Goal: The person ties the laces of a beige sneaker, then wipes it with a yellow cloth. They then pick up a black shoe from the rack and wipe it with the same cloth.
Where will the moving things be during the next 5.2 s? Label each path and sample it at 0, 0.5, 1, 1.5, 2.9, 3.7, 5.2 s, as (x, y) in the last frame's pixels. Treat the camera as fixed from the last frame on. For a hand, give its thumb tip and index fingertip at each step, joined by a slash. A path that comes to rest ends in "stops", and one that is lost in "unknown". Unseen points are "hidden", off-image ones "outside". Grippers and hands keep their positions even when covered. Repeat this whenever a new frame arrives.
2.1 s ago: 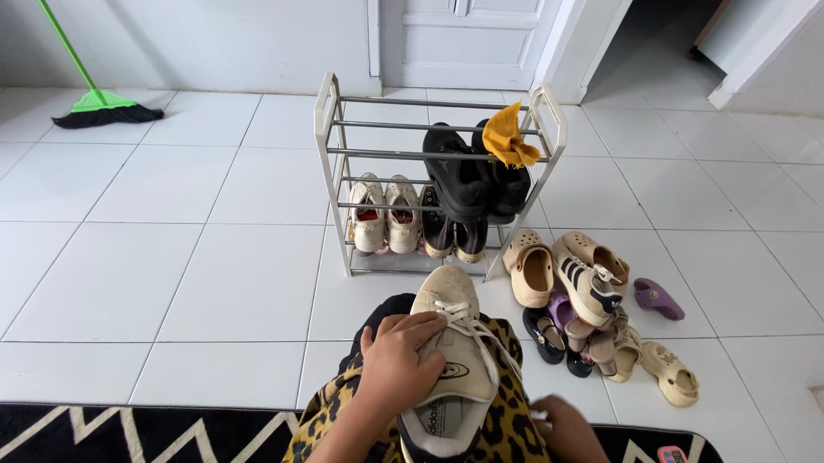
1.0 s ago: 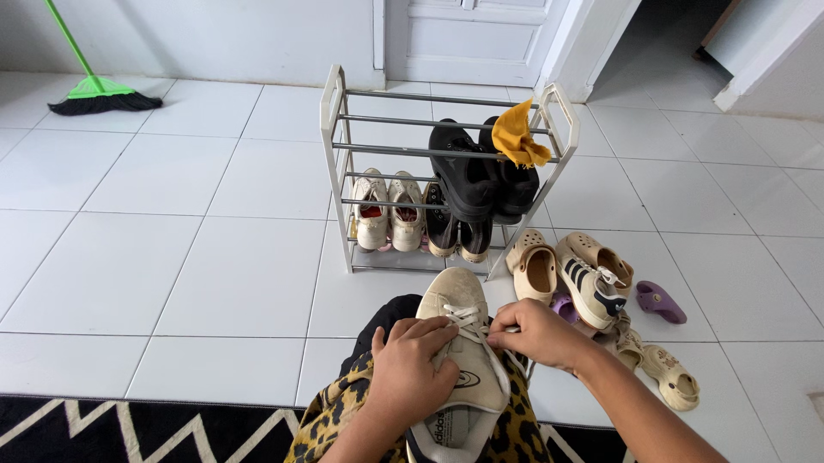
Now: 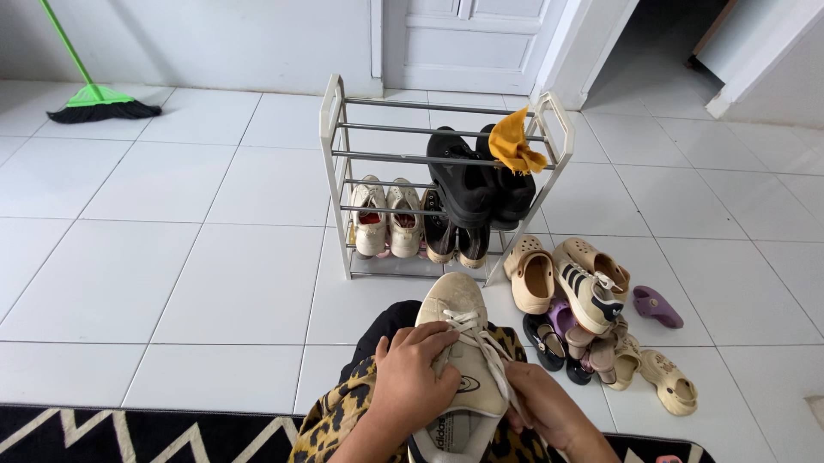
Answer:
left hand: (445, 369)/(454, 333) (520, 366)/(512, 316) (538, 435)/(521, 400) (524, 283)/(537, 285) (468, 314)/(475, 284) (427, 334)/(429, 336) (273, 313)/(284, 315)
right hand: (507, 360)/(494, 387) (574, 307)/(553, 308) (706, 233)/(688, 237) (529, 292)/(524, 280) (470, 317)/(466, 327) (455, 348)/(460, 346) (433, 354)/(454, 341)

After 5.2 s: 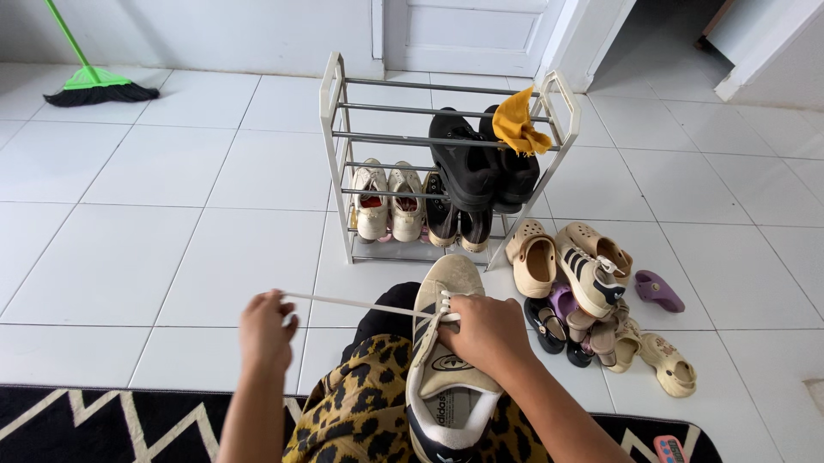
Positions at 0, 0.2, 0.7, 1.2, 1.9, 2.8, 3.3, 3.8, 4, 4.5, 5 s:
left hand: (274, 294)/(285, 296) (144, 328)/(153, 317) (391, 314)/(390, 295) (437, 302)/(438, 310) (360, 306)/(362, 319) (446, 312)/(436, 316) (449, 334)/(427, 331) (450, 336)/(423, 308) (441, 297)/(419, 256) (473, 337)/(485, 323) (486, 342)/(475, 323)
right hand: (434, 332)/(454, 318) (434, 331)/(460, 293) (474, 327)/(479, 295) (475, 338)/(471, 315) (477, 339)/(478, 303) (496, 327)/(489, 318) (488, 337)/(488, 335) (494, 331)/(505, 315) (494, 339)/(507, 326) (501, 344)/(494, 339) (498, 340)/(490, 339)

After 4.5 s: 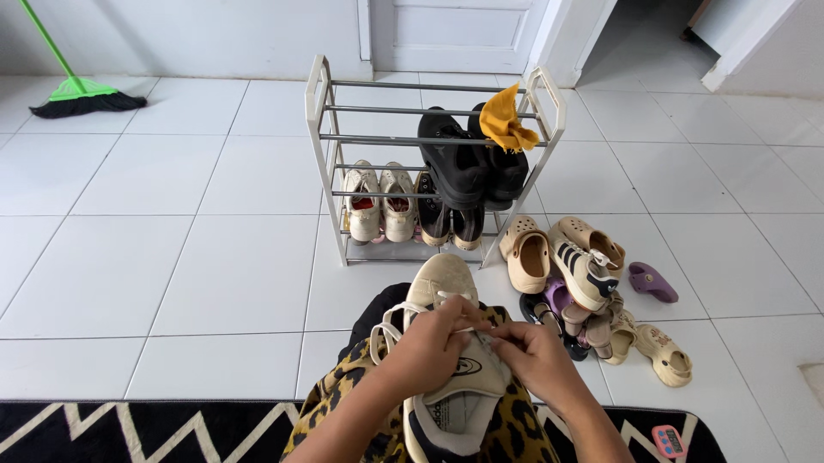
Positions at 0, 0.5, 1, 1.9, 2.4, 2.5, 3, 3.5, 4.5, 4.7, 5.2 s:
left hand: (465, 338)/(476, 324) (479, 343)/(467, 324) (479, 346)/(471, 334) (484, 343)/(472, 318) (460, 351)/(424, 284) (451, 355)/(408, 286) (448, 350)/(414, 314) (445, 355)/(432, 308) (443, 353)/(444, 318) stops
right hand: (494, 344)/(487, 340) (491, 341)/(483, 340) (495, 345)/(486, 344) (494, 336)/(483, 337) (540, 327)/(529, 336) (584, 332)/(577, 335) (626, 387)/(632, 387) (489, 350)/(479, 335) (557, 361)/(556, 371) (506, 353)/(506, 315) (487, 344)/(483, 331)

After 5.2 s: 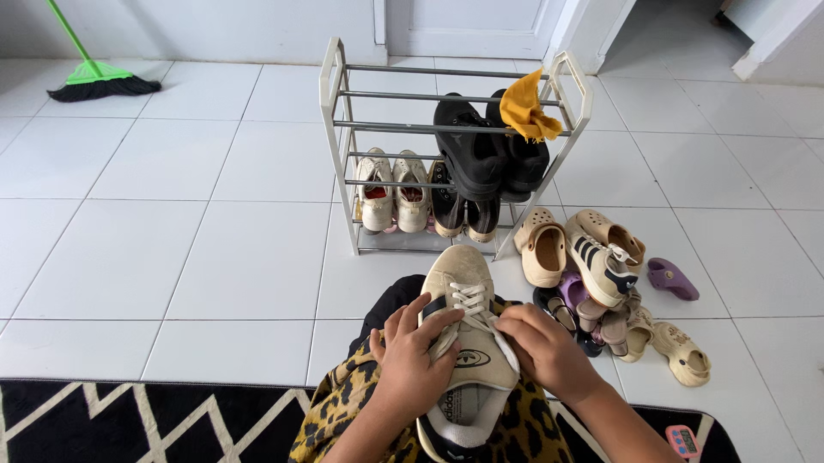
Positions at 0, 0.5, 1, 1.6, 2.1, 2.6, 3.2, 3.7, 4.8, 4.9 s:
left hand: (456, 351)/(461, 314) (455, 350)/(463, 315) (457, 349)/(460, 312) (458, 351)/(448, 315) (498, 321)/(498, 295) (570, 386)/(570, 345) (509, 277)/(517, 267) (477, 294)/(486, 277) (431, 314)/(431, 321) (431, 315)/(432, 322)
right hand: (499, 340)/(496, 327) (502, 322)/(497, 328) (502, 332)/(497, 324) (509, 330)/(497, 317) (571, 294)/(566, 317) (780, 197)/(710, 219) (543, 282)/(534, 273) (485, 297)/(475, 282) (456, 328)/(463, 328) (456, 330)/(463, 331)

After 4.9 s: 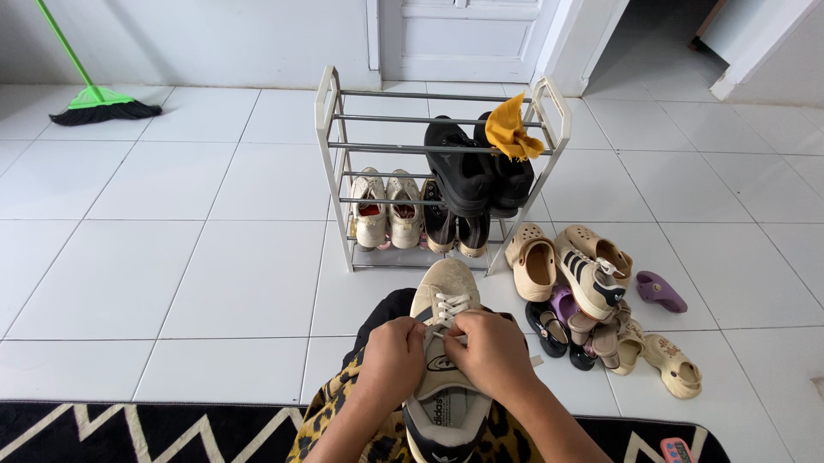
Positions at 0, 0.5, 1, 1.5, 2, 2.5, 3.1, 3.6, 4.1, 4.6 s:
left hand: (421, 325)/(422, 333) (423, 317)/(432, 331) (395, 305)/(402, 317) (180, 290)/(193, 286) (441, 333)/(428, 337) (327, 305)/(334, 320) (339, 322)/(343, 339) (400, 300)/(409, 276) (475, 341)/(477, 341) (477, 352)/(469, 345)
right hand: (445, 339)/(453, 341) (441, 335)/(447, 337) (439, 342)/(456, 331) (466, 342)/(476, 316) (480, 361)/(502, 375) (484, 356)/(501, 372) (479, 350)/(499, 363) (492, 365)/(493, 364) (502, 355)/(495, 349) (503, 353)/(489, 351)

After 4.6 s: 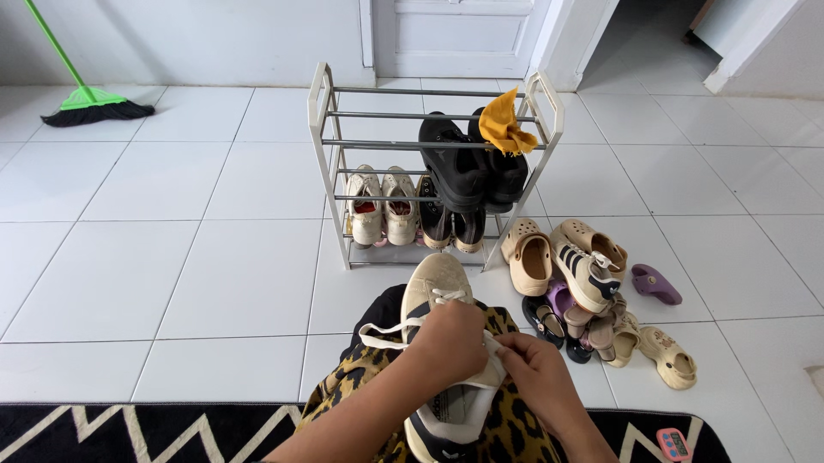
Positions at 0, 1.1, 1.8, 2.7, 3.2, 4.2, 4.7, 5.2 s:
left hand: (474, 349)/(466, 342) (451, 365)/(385, 287) (437, 362)/(437, 309) (458, 340)/(448, 345) (453, 325)/(446, 343) (435, 312)/(444, 323) (456, 364)/(442, 334) (486, 331)/(485, 329)
right hand: (500, 350)/(487, 348) (624, 353)/(619, 352) (566, 349)/(568, 340) (494, 343)/(494, 344) (495, 345)/(494, 345) (495, 345)/(509, 360) (496, 357)/(502, 336) (498, 364)/(510, 371)

